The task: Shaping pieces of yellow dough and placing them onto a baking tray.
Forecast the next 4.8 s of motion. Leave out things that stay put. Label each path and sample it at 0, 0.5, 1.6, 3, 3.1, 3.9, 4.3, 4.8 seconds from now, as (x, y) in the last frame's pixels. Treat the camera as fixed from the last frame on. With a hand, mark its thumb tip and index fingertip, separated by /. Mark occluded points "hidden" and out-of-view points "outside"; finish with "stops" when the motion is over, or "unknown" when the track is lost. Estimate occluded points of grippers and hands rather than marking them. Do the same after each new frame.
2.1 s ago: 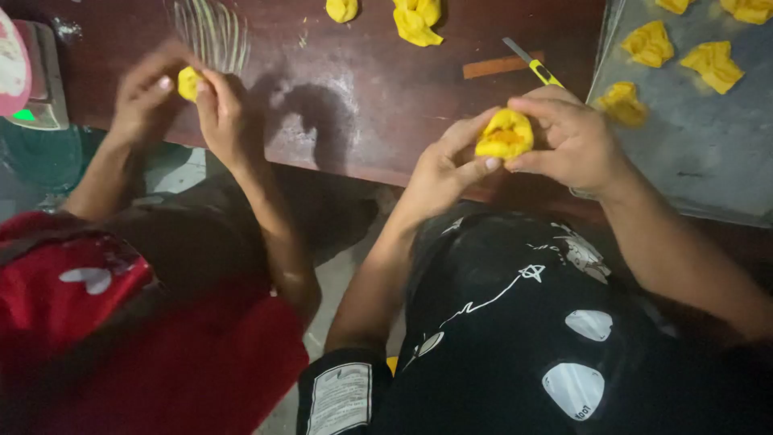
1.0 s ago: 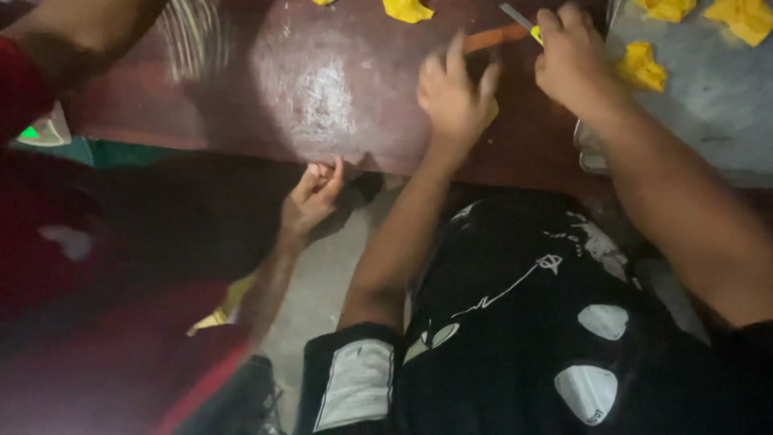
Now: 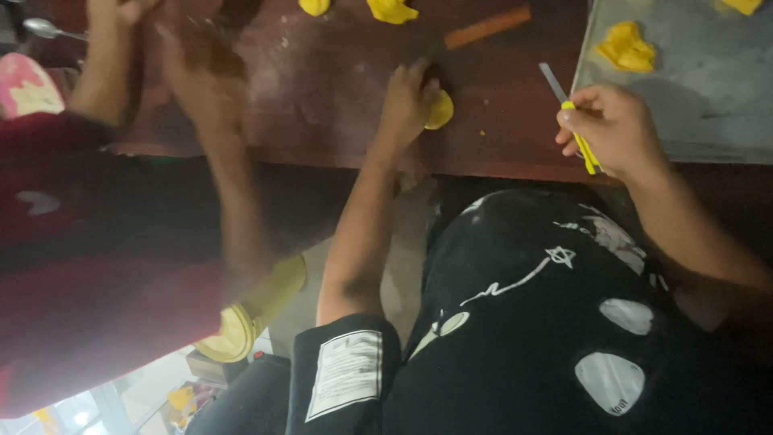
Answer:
yellow utility knife: (574, 123) (554, 115) (491, 99) hidden hidden hidden hidden hidden
yellow dough piece: (438, 109) (440, 109) (469, 88) (467, 95) (470, 92) (481, 95) stops
left hand: (435, 81)/(427, 58) (446, 141)/(452, 116) (462, 102)/(470, 75) (470, 112)/(458, 100) (471, 111)/(461, 94) (473, 98)/(478, 92) (478, 102)/(471, 99) (478, 106)/(473, 100)
right hand: (563, 116)/(565, 108) (550, 123)/(556, 111) (511, 122)/(494, 105) (543, 128)/(534, 108) (542, 130)/(535, 110) (528, 129)/(521, 105) (519, 126)/(513, 101) (508, 125)/(493, 104)

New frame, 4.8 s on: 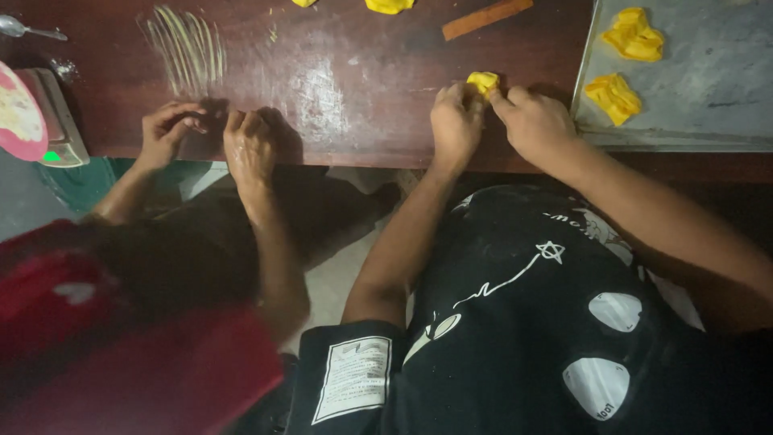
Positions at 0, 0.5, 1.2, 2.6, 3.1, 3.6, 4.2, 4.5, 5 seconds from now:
yellow utility knife: hidden (509, 26) (535, 32) (514, 40) (549, 64) (605, 132) (570, 122) (558, 120) (521, 119)
yellow dough piece: (483, 82) (492, 82) (620, 103) (704, 61) stops
yellow dough piece: (243, 115) (243, 115) hidden (345, 28) (460, 115) (460, 115) (463, 112) (459, 106) (452, 96)
left hand: (478, 97)/(472, 90) (485, 94)/(474, 71) (582, 81)/(593, 82) (334, 22)/(318, 14) (454, 83)/(423, 42) (458, 66)/(451, 38) (455, 123)/(461, 99) (489, 73)/(462, 31) (454, 97)/(447, 75)
right hand: (509, 116)/(493, 93) (513, 57)/(505, 29) (626, 111)/(627, 90) (516, 69)/(531, 32) (545, 80)/(549, 55) (595, 130)/(588, 113) (565, 126)/(561, 112) (552, 125)/(550, 117) (527, 145)/(518, 121)

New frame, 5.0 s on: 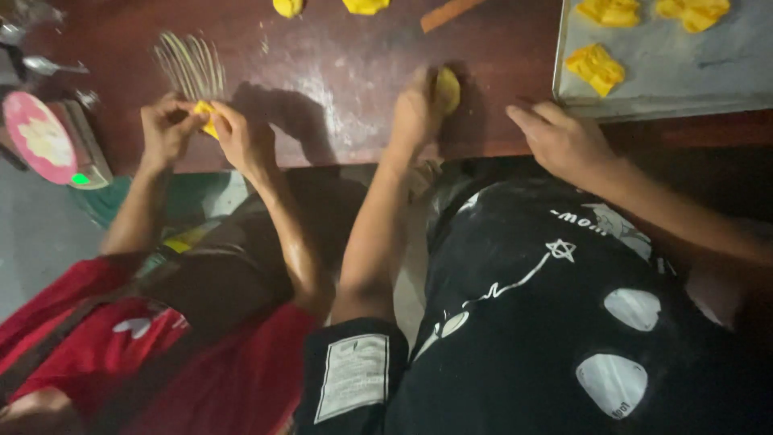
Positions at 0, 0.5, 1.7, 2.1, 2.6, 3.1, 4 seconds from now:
yellow utility knife: (514, 104) (483, 107) hidden hidden hidden hidden (512, 46)
yellow dough piece: (446, 91) (462, 91) (472, 92) (477, 78) (476, 75) (472, 73) (514, 102)
left hand: (447, 91)/(438, 70) (459, 109)/(462, 76) (464, 93)/(483, 66) (479, 86)/(469, 88) (472, 86)/(466, 85) (478, 89)/(458, 69) (483, 95)/(501, 68)
right hand: (526, 130)/(513, 107) (501, 113)/(478, 98) (548, 123)/(537, 99) (530, 111)/(518, 90) (509, 102)/(493, 84) unknown

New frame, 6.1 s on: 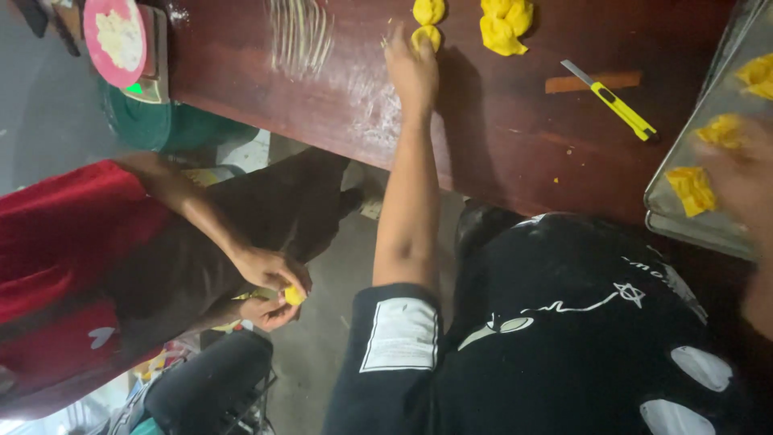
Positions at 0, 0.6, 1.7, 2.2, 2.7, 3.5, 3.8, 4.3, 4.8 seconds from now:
yellow utility knife: (612, 101) (628, 96) hidden hidden hidden (578, 184) (585, 202) (593, 191) (548, 160)
yellow dough piece: (425, 39) (525, 135) hidden hidden hidden hidden hidden (512, 148) (523, 139)
left hand: (426, 39)/(405, 22) (536, 103)/(502, 62) unknown
right hand: (675, 151)/(710, 127) (629, 121)/(639, 94) (588, 182)/(595, 182) unknown

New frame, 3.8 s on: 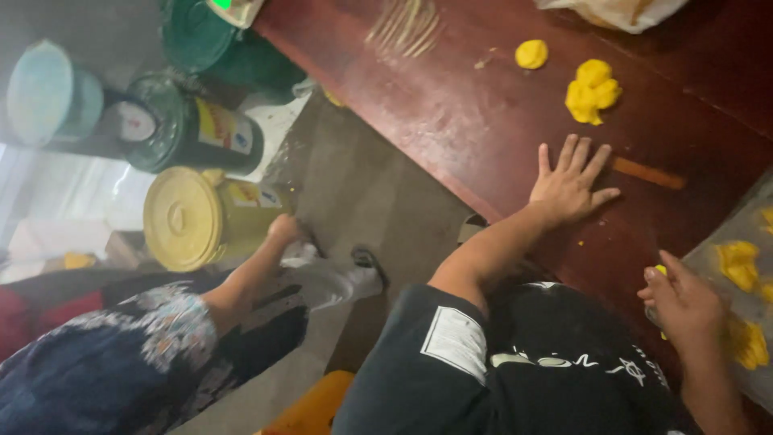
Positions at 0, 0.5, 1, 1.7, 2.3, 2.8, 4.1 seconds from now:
yellow utility knife: (661, 269) (667, 265) (628, 222) (641, 243) (652, 262) (649, 250) hidden
yellow dough piece: hidden (580, 199) (608, 193) (596, 194) (587, 199) (611, 204) (609, 198)
left hand: (621, 191)/(612, 141) (591, 198)/(582, 189) (599, 204)/(618, 187) (591, 191)/(623, 177) (582, 207)/(580, 186) (616, 190)/(635, 177) (597, 210)/(604, 184)
right hand: (652, 270)/(666, 253) (665, 268)/(676, 252) (634, 246)/(636, 228) (646, 252)/(637, 231) (651, 263)/(654, 246) (650, 265)/(659, 247) (646, 206)/(654, 192)

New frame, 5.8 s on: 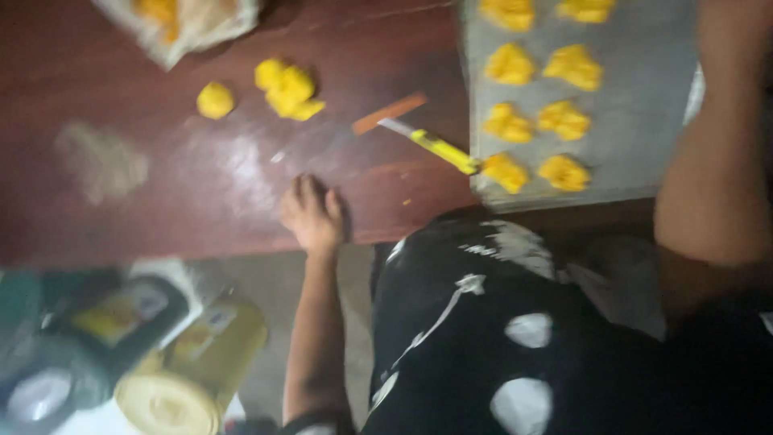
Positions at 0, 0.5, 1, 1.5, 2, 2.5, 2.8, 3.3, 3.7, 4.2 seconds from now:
yellow utility knife: (432, 145) (416, 127) (439, 140) (431, 130) (436, 154) (423, 164) (431, 159) (390, 180) hidden hidden
yellow dough piece: (215, 99) (215, 99) (280, 115) (308, 135) (331, 153) (337, 164) (339, 158) (336, 163) (346, 162) (347, 161)
left hand: (334, 192)/(307, 174) (258, 141)/(234, 130) (279, 124)/(277, 116) (340, 119)/(295, 101) (315, 154)/(310, 144) (320, 157)/(318, 160) (327, 118)/(313, 115) (329, 160)/(321, 147) (341, 177)/(336, 154) (341, 173)/(329, 154)
right hand: (633, 24)/(646, 9) (420, 155)/(419, 124) (440, 148)/(441, 135) (426, 142)/(426, 130) (426, 151)/(422, 139) (411, 167)/(407, 153) (425, 168)/(422, 152) (390, 185)/(378, 169) (382, 185)/(365, 169) (400, 181)/(383, 167)

